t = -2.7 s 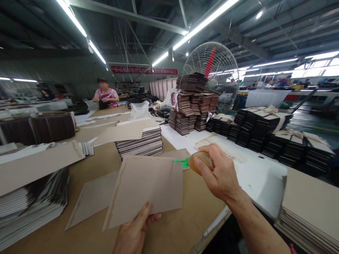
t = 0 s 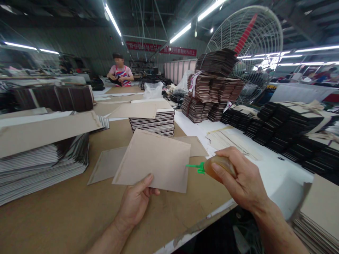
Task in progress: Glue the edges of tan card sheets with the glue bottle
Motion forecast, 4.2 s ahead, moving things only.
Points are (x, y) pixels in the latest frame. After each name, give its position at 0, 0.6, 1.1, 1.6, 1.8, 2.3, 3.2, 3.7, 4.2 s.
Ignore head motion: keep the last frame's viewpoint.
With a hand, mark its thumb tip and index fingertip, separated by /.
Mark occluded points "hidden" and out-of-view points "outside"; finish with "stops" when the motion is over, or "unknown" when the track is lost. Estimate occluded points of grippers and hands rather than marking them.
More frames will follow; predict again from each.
glue bottle with green nozzle: (218, 168) (215, 175) (210, 184) (214, 163) (210, 174) (210, 182) (218, 161) (214, 177) (219, 152)
right hand: (216, 164)/(216, 157) (211, 174)/(211, 165) (208, 182)/(207, 173) (211, 163)/(211, 155) (208, 171)/(207, 163) (208, 183)/(207, 174) (217, 160)/(216, 153) (213, 171)/(211, 164) (219, 150)/(220, 142)

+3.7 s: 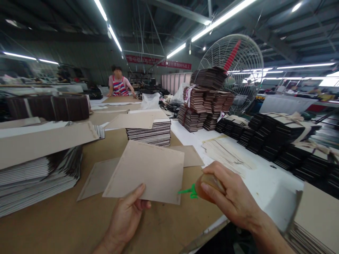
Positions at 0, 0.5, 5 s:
glue bottle with green nozzle: (208, 187) (212, 162) hidden
left hand: (146, 186)/(144, 183) (147, 187)/(145, 185) (309, 226)/(328, 242)
right hand: (207, 182)/(205, 174) (212, 160)/(213, 153) unknown

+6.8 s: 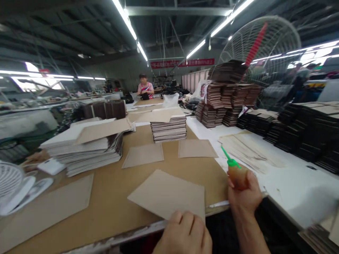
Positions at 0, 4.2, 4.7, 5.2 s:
small stack of tan card sheets: (171, 197) (180, 189) stops
tan card sheet: hidden (164, 148) (162, 141) (175, 134)
left hand: (202, 228)/(202, 238) (135, 163)/(136, 164) (140, 140)/(141, 147) (163, 149)/(162, 149)

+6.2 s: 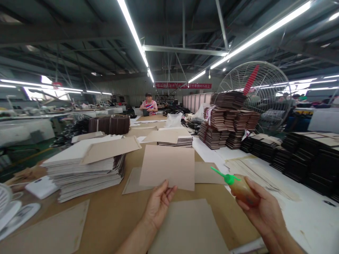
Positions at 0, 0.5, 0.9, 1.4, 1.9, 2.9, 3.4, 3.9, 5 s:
glue bottle with green nozzle: (243, 190) (222, 181) (204, 179) (186, 168) (238, 195) (241, 205) (240, 206) (246, 209) (183, 186)
tan card sheet: (168, 167) (163, 167) (167, 168) (161, 165) (160, 164) (169, 169) (173, 171) (173, 172) (176, 174)
left hand: (168, 183)/(166, 184) (162, 181)/(161, 184) (163, 180)/(160, 185) (157, 178)/(158, 179) (154, 176)/(157, 175) (168, 184)/(166, 186) (169, 185)/(167, 186) (163, 179)/(167, 179) (178, 189)/(179, 184)
right hand: (243, 179)/(239, 177) (224, 170)/(219, 168) (205, 167)/(202, 165) (185, 162)/(188, 156) (239, 186)/(239, 180) (244, 194)/(243, 188) (244, 194)/(242, 188) (249, 201)/(248, 192) (184, 184)/(184, 173)

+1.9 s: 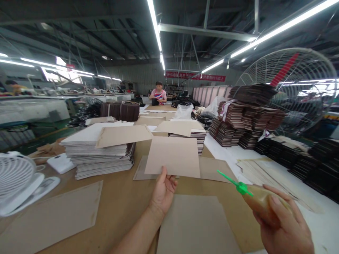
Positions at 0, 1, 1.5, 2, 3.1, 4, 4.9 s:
glue bottle with green nozzle: (265, 203) (269, 216) (267, 216) (278, 222) (204, 185) (196, 185) (209, 163)
tan card sheet: (173, 157) (183, 163) (187, 165) (186, 166) (191, 169) (194, 170) (195, 177)
left hand: (167, 168)/(170, 167) (181, 178)/(179, 179) (182, 179)/(180, 180) (176, 173)/(179, 173) (193, 186)/(194, 180) (195, 185)/(196, 183) (195, 187)/(196, 180)
right hand: (270, 195)/(267, 188) (275, 205)/(270, 197) (274, 205)/(268, 197) (284, 215)/(280, 203) (205, 183)/(205, 172) (196, 185)/(194, 174) (208, 163)/(210, 152)

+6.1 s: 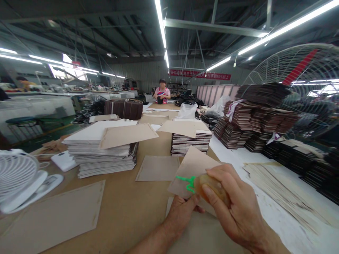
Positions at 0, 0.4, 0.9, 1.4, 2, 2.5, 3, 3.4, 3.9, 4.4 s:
glue bottle with green nozzle: (210, 189) (230, 165) (234, 163) (240, 166) (233, 164) (232, 168) (243, 165) (252, 169) (254, 172) (262, 175)
tan card sheet: (197, 178) (201, 183) (201, 183) (201, 183) (201, 183) (201, 183) (200, 183) (199, 180) stops
left hand: (202, 193)/(204, 193) (201, 195)/(200, 186) (200, 194)/(201, 189) (201, 195)/(203, 194) (202, 195)/(203, 193) (201, 195)/(203, 194) (200, 195)/(201, 192) (201, 194)/(202, 194) (201, 196)/(200, 192) (200, 194)/(199, 192)
right hand: (209, 189)/(207, 177) (228, 163)/(231, 151) (232, 162)/(236, 152) (237, 162)/(238, 154) (229, 164)/(231, 155) (231, 165)/(230, 155) (240, 160)/(240, 154) (247, 163)/(246, 157) (254, 168)/(252, 161) (260, 169)/(257, 164)

